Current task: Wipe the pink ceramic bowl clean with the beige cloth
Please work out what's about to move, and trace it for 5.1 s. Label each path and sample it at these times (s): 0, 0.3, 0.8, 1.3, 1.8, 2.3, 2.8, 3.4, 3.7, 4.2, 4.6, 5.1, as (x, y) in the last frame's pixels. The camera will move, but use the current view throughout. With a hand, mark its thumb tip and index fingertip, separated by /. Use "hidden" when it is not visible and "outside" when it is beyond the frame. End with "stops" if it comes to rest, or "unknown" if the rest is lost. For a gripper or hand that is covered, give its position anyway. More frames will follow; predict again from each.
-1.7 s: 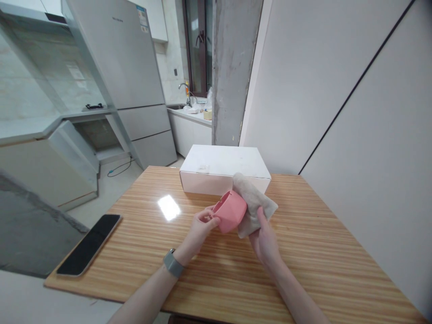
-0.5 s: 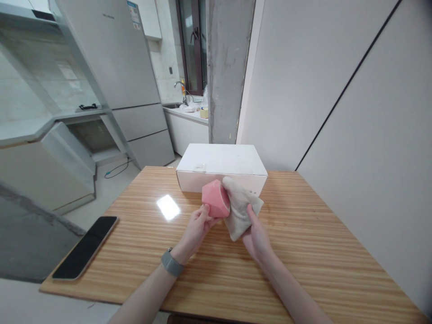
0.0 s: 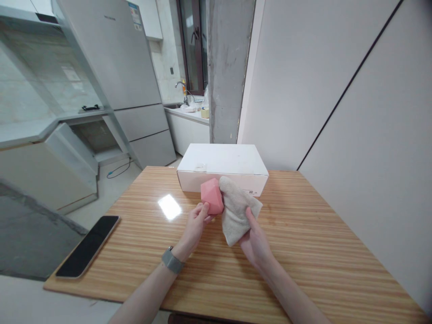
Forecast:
pink ceramic bowl: (212, 196) (214, 198) (213, 204) (218, 212) (223, 209) (222, 209) (216, 204) (206, 200) (205, 198) (208, 200) (218, 207) (214, 205)
beige cloth: (238, 210) (241, 209) (243, 208) (233, 207) (244, 207) (245, 206) (239, 208) (232, 213) (231, 214) (237, 210) (246, 202) (227, 209)
left hand: (207, 204)/(214, 209) (209, 204)/(216, 208) (210, 203)/(218, 209) (218, 209)/(222, 214) (217, 211)/(222, 212) (216, 209)/(222, 203) (207, 203)/(216, 200) (206, 202)/(208, 194) (207, 202)/(199, 193) (215, 209)/(197, 193) (214, 211)/(220, 203) (212, 207)/(217, 199)
right hand: (245, 205)/(238, 200) (249, 205)/(241, 199) (252, 204)/(242, 200) (239, 212)/(233, 205) (250, 203)/(242, 200) (252, 204)/(244, 200) (249, 204)/(243, 199) (245, 206)/(238, 201) (244, 207)/(237, 203) (254, 203)/(244, 199) (253, 204)/(248, 198) (233, 216)/(226, 208)

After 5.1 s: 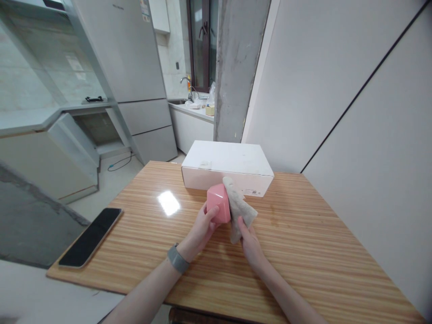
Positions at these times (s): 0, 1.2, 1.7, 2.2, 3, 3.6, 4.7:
pink ceramic bowl: (219, 203) (207, 195) (211, 198) (217, 202) (231, 216) (263, 221) (284, 211)
beige cloth: (239, 208) (238, 214) (281, 268) (302, 275) (317, 289) stops
left hand: (218, 205)/(221, 197) (206, 194)/(212, 190) (209, 197)/(212, 195) (216, 203)/(218, 200) (239, 237)/(223, 197) (232, 215)/(232, 201) (218, 203)/(223, 206)
right hand: (239, 215)/(230, 207) (247, 208)/(241, 203) (283, 250)/(278, 245) (304, 258)/(313, 231) (234, 233)/(237, 195) (260, 236)/(270, 202) (281, 220)/(292, 198)

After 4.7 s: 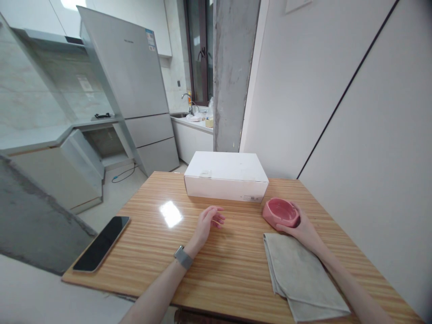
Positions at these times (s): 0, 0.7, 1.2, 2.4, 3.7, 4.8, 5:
left hand: (217, 208)/(223, 211) (222, 236)/(224, 237) (228, 256)/(228, 262) (227, 256)/(228, 262) (227, 255)/(228, 262) (221, 252)/(224, 255) (222, 253)/(225, 256)
right hand: (277, 223)/(287, 202) (235, 242)/(233, 250) (227, 259)/(225, 264) (226, 260)/(224, 264) (227, 259)/(225, 266) (285, 223)/(292, 212) unknown

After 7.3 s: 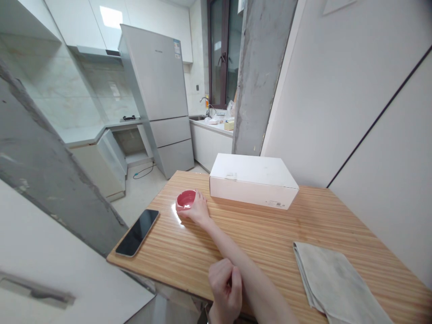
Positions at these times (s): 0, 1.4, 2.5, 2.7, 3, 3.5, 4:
beige cloth: (334, 283) (316, 282) (176, 241) stops
left hand: (232, 267)/(236, 289) (260, 264)/(255, 249) (180, 232)/(180, 225) (230, 239)/(232, 239) (269, 255)/(275, 261) (268, 257)/(273, 262) (268, 258)/(273, 263)
right hand: (178, 214)/(194, 189) (322, 274)/(321, 260) (298, 258)/(291, 257) (282, 253)/(276, 253) (270, 256)/(262, 253) stops

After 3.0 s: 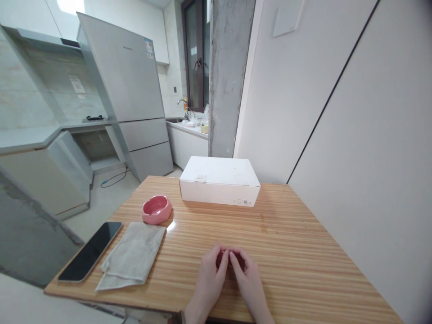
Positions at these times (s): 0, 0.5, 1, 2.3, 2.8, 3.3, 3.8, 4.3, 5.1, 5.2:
left hand: (229, 251)/(235, 256) (229, 253)/(234, 257) (228, 254)/(234, 258) (229, 254)/(234, 257) (228, 253)/(234, 256) (228, 253)/(234, 256) (228, 254)/(233, 257) (194, 236)/(192, 233) (167, 209)/(149, 200) (171, 209)/(152, 199)

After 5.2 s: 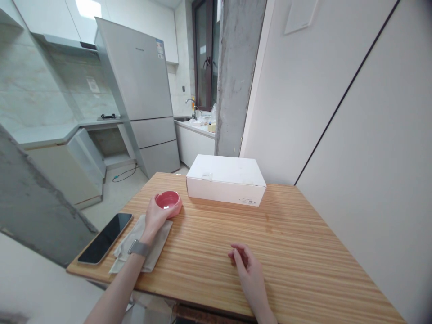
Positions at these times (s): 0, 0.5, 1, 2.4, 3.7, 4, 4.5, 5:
pink ceramic bowl: (168, 203) (223, 214) (226, 215) (226, 216) (226, 216) (226, 216) (230, 217) (224, 218)
beige cloth: (150, 245) (150, 245) (150, 245) (190, 238) (266, 246) (266, 236) (261, 210) (236, 203)
left hand: (178, 205)/(161, 194) (230, 221)/(216, 199) (233, 223)/(218, 201) (196, 251)/(199, 247) unknown
right hand: (235, 250)/(232, 248) (235, 251)/(232, 249) (235, 251)/(231, 249) (242, 256)/(230, 251) (270, 242)/(264, 239) (273, 233)/(267, 229) (263, 209)/(259, 208) (234, 225)/(230, 208)

